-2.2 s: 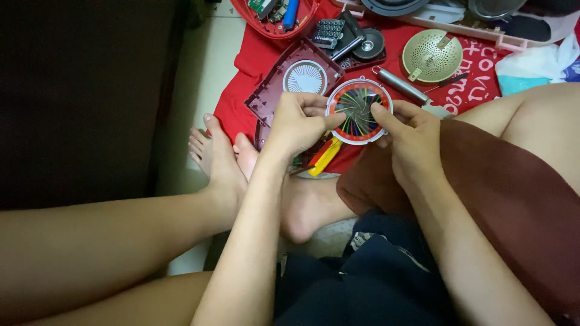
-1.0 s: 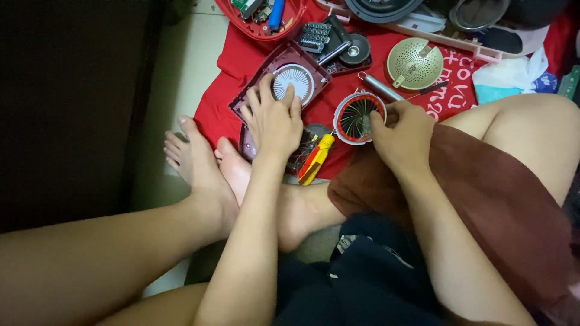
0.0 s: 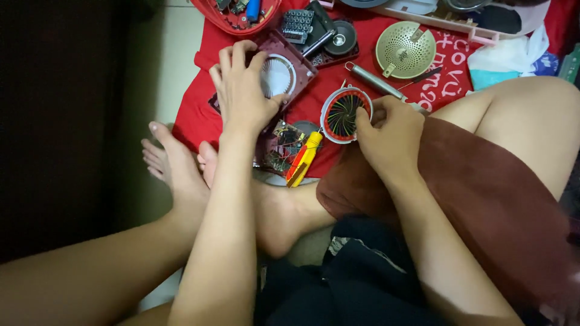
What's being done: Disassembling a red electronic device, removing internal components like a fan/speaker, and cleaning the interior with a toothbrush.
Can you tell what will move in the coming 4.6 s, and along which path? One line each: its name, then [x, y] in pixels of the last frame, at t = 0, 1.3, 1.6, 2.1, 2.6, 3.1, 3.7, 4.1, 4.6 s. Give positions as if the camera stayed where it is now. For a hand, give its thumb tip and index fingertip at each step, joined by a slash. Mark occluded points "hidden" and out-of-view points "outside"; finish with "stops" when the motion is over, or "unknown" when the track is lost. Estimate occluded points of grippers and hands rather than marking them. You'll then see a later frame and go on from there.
round red-and-white fan-like disc: [346, 115] [347, 117] [345, 122] [346, 120] [347, 118] [342, 102] [341, 91] [322, 90] [328, 84]
maroon front casing with round hole: [269, 81] [339, 131] [339, 131] [339, 131] [339, 131] [264, 99] [311, 103] [280, 149] [279, 130]
round translucent orange cover: [275, 76] [274, 65] [342, 75] [455, 39] [550, 16] stops
left hand: [281, 97]/[266, 59] [239, 56]/[238, 44] [309, 73]/[311, 49] [436, 34]/[436, 34] [331, 38]/[322, 44] [249, 82]/[239, 68] [312, 94]/[301, 70] [328, 132]/[325, 112] [325, 120]/[329, 117]
right hand: [363, 112]/[369, 111] [366, 118]/[373, 114] [366, 120]/[370, 118] [371, 129]/[375, 129] [349, 134]/[369, 121] [353, 119]/[370, 92] [343, 112]/[342, 105] [343, 122]/[349, 105] [339, 126]/[347, 97]

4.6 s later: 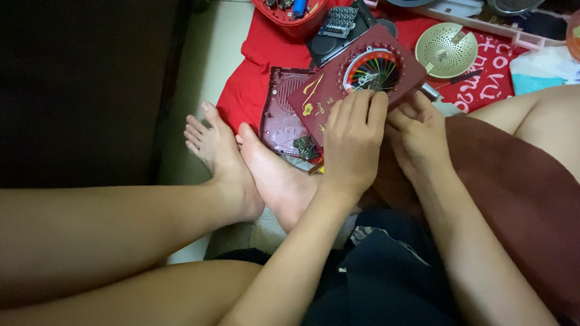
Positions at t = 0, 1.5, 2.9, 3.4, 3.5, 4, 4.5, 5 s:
round red-and-white fan-like disc: [372, 73] [376, 85] [359, 95] stops
maroon front casing with round hole: [356, 87] [234, 65] [390, 87] [390, 87] [390, 87] [390, 87] [390, 87] [402, 64]
maroon back casing with grille: [288, 113] [288, 113] [288, 113] [292, 107] [291, 105] [281, 75] [262, 72] [257, 76]
yellow and red screwdriver: [318, 168] [318, 168] [318, 168] [318, 168] [318, 168] [323, 162] [318, 141] [318, 141]
small circuit boards with wires: [306, 147] [306, 147] [306, 147] [306, 147] [313, 132] [313, 125] [312, 114] [312, 114]
left hand: [379, 98]/[383, 96] [206, 63]/[202, 61] [321, 65]/[306, 62] [292, 94]/[265, 94] [293, 94]/[263, 93] [286, 77]/[273, 55] [258, 72]/[240, 60] [329, 95]/[325, 80]
right hand: [382, 112]/[393, 85] [413, 101]/[408, 89] [463, 87]/[464, 89] [345, 155]/[326, 148] [342, 160]/[325, 143] [332, 151]/[327, 143] [362, 129]/[392, 134] [412, 110]/[419, 116]

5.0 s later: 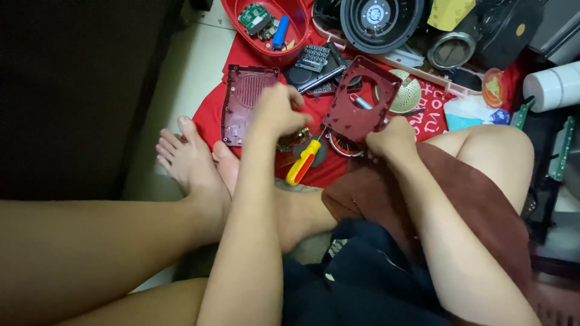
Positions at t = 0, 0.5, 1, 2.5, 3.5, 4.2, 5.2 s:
round red-and-white fan-like disc: [345, 142] [327, 119] [288, 113] [266, 103] [265, 97] [256, 154] [256, 154]
maroon front casing with round hole: [362, 101] [402, 103] [396, 101] [400, 88] [341, 143] stops
yellow and red screwdriver: [304, 161] [304, 161] [304, 161] [304, 161] [304, 161] [304, 161] [325, 125]
small circuit boards with wires: [292, 140] [279, 113] [244, 125] [256, 135] [251, 132] [240, 116] [243, 118]
left hand: [304, 122]/[300, 109] [274, 92]/[276, 89] [223, 110]/[227, 104] [242, 88]/[231, 88] [247, 68]/[230, 70] [242, 69]/[252, 67] [242, 99]/[219, 97]
right hand: [370, 139]/[375, 144] [419, 140]/[416, 151] [413, 142]/[409, 150] [420, 138]/[414, 147] [375, 164]/[378, 171] [314, 131]/[303, 125] [321, 137]/[325, 122]

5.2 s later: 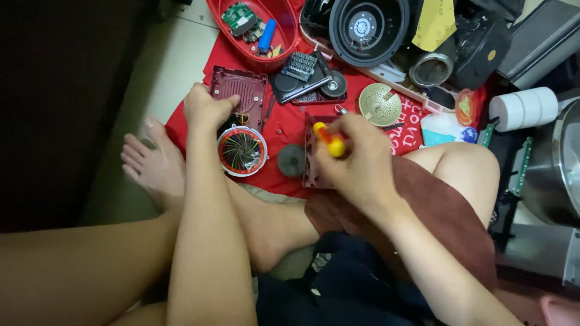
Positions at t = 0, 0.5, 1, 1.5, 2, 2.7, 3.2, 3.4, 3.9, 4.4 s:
maroon back casing with grille: [239, 101] [243, 100] [240, 99] [233, 111] stops
yellow and red screwdriver: [328, 139] [329, 140] [334, 143] [401, 146] [419, 158] [426, 164] [425, 164] [425, 164] [428, 164] [413, 165]
small circuit boards with wires: [236, 120] [239, 126] [244, 124] [237, 129] [237, 129] [237, 129] [237, 129] [237, 129] [237, 129] [239, 133]
small maroon button cap: hidden hidden hidden hidden hidden [350, 106] [418, 124] [421, 126] hidden hidden
left hand: [237, 101]/[212, 97] [250, 98]/[228, 88] [244, 94]/[226, 85] [297, 108]/[300, 106] [308, 110]/[301, 109] [325, 103]/[318, 100] [374, 119]/[372, 111] [377, 123]/[373, 112] [242, 51]/[221, 31] [228, 96]/[208, 94]
right hand: [322, 150]/[328, 136] [331, 154]/[331, 162] [332, 156]/[333, 162] [390, 144]/[390, 145] [412, 151]/[406, 146] [420, 156]/[413, 150] [420, 155]/[411, 150] [421, 155]/[413, 150] [423, 156]/[416, 151] [420, 151]/[405, 153]

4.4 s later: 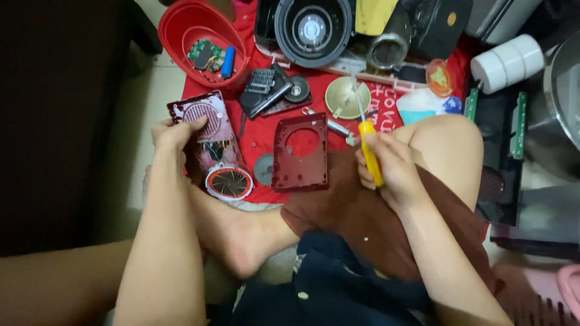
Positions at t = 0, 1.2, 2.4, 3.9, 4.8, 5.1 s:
maroon back casing with grille: [207, 134] [206, 120] [207, 116] [213, 118] [218, 118] [216, 115]
yellow and red screwdriver: [370, 148] [262, 154] [263, 139] [274, 142] [286, 154] [276, 150]
left hand: [200, 120]/[183, 121] [214, 112]/[191, 102] [218, 115]/[187, 108] [220, 122]/[201, 92] [229, 121]/[209, 97] [222, 120]/[202, 100]
right hand: [370, 133]/[359, 138] [251, 149]/[246, 137] [256, 148]/[255, 138] [293, 159]/[269, 129] [275, 166]/[278, 144] [284, 164]/[270, 134]

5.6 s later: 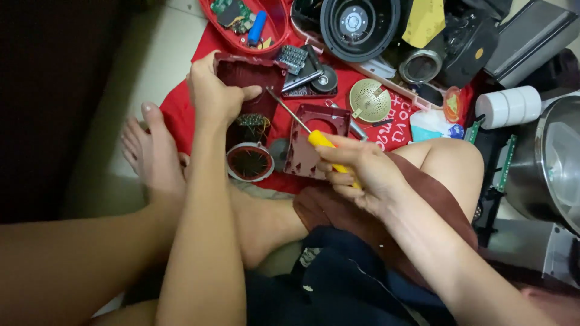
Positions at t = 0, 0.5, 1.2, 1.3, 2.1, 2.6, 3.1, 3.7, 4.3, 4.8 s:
maroon back casing with grille: [249, 95] [236, 94] [235, 106] [234, 105] [238, 103] [237, 105] [238, 106] stops
yellow and red screwdriver: [327, 149] [319, 126] [314, 143] [312, 143] [317, 132] [322, 149] [322, 145] [313, 138] [317, 139] [328, 148]
left hand: [255, 94]/[241, 68] [242, 90]/[223, 65] [266, 38]/[252, 48] [254, 31]/[240, 49] [243, 34]/[231, 63] [242, 32]/[235, 60] [242, 40]/[239, 69] [243, 38]/[240, 64] [240, 30]/[237, 69] [243, 32]/[239, 70]
right hand: [324, 151]/[312, 141] [329, 149]/[305, 109] [309, 152]/[307, 133] [314, 143]/[301, 141] [311, 155]/[304, 115] [320, 137]/[308, 138] [318, 141]/[309, 138] [309, 152]/[303, 131] [324, 158]/[319, 116] [329, 134]/[310, 144]

